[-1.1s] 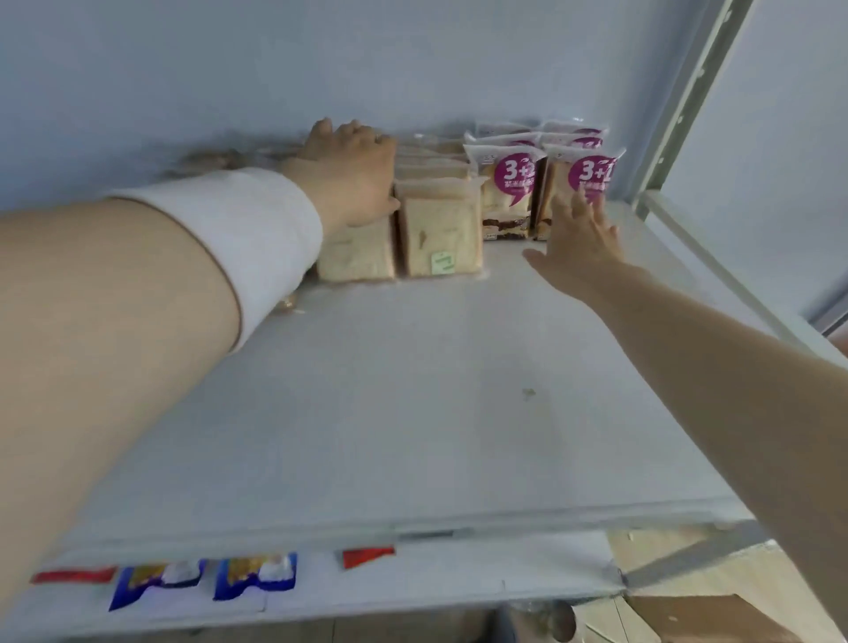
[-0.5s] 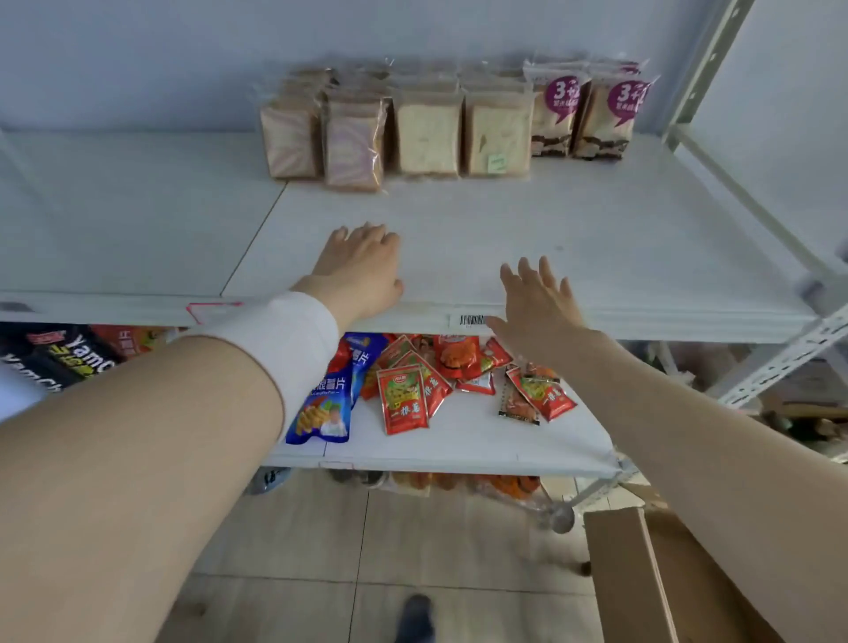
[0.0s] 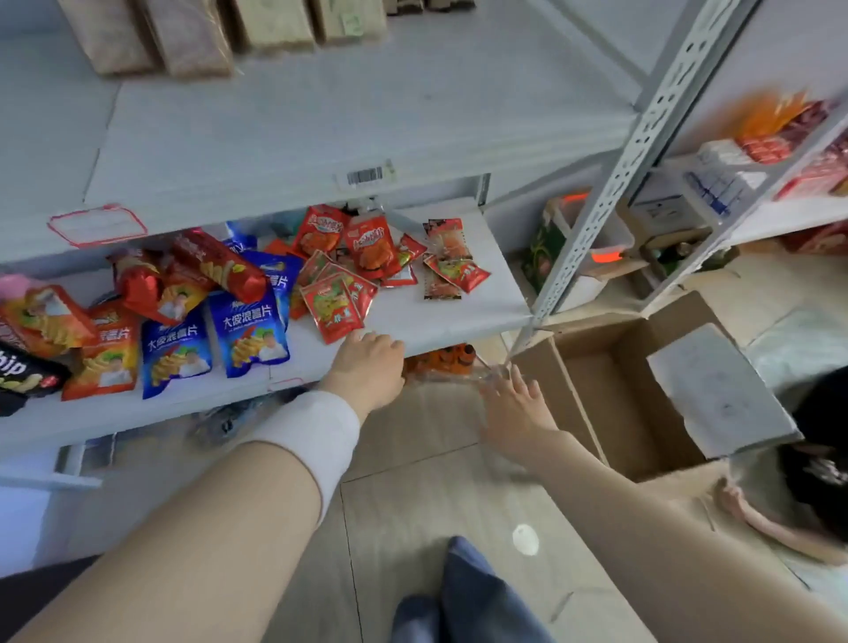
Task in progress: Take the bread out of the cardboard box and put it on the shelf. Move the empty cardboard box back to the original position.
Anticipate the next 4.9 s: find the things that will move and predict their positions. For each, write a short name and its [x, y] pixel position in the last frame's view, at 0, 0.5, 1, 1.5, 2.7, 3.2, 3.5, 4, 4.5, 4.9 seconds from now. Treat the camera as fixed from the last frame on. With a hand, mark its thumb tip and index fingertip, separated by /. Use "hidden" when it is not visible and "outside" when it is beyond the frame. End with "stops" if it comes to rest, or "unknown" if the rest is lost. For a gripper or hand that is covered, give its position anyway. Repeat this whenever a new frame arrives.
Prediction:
open cardboard box with white paper label: [636, 402] [636, 402] [636, 402] [574, 439] [590, 430] [466, 433] [339, 489] [111, 613] outside outside
left hand: [400, 369]/[395, 349] [577, 423]/[574, 402] [593, 351]/[588, 339] [596, 326]/[585, 322] [549, 331]/[536, 323] [344, 476]/[333, 471] outside outside outside outside
right hand: [478, 415]/[479, 374] [648, 532]/[667, 524] [676, 480]/[693, 499] [672, 469]/[668, 485] [797, 482]/[782, 482] [617, 421]/[611, 415] [422, 450]/[424, 439] [36, 522]/[57, 495] outside outside

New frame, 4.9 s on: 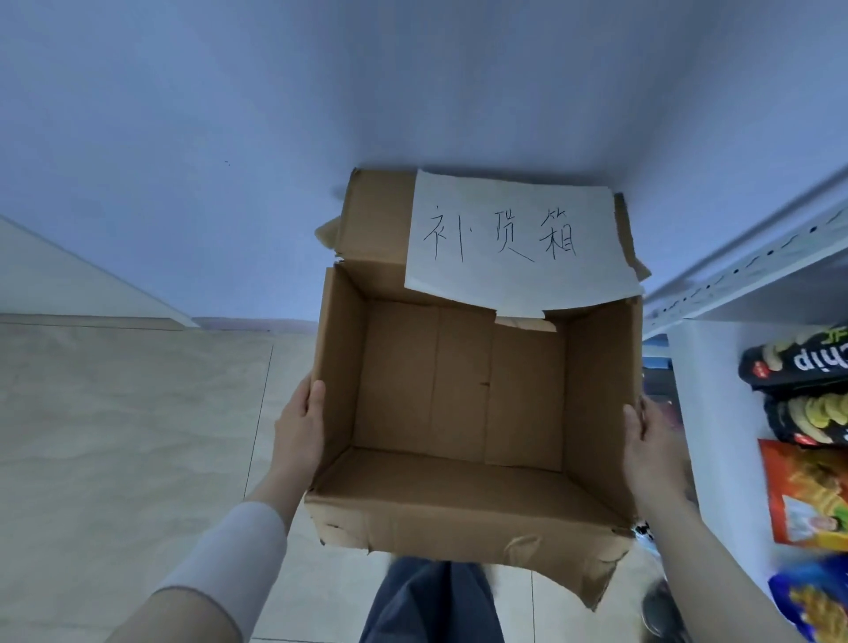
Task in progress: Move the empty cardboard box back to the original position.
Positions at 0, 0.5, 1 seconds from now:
left hand: [316, 380]/[317, 368] [332, 373]/[330, 368] [332, 369]/[328, 365]
right hand: [629, 404]/[635, 394] [602, 388]/[605, 387] [594, 383]/[598, 384]

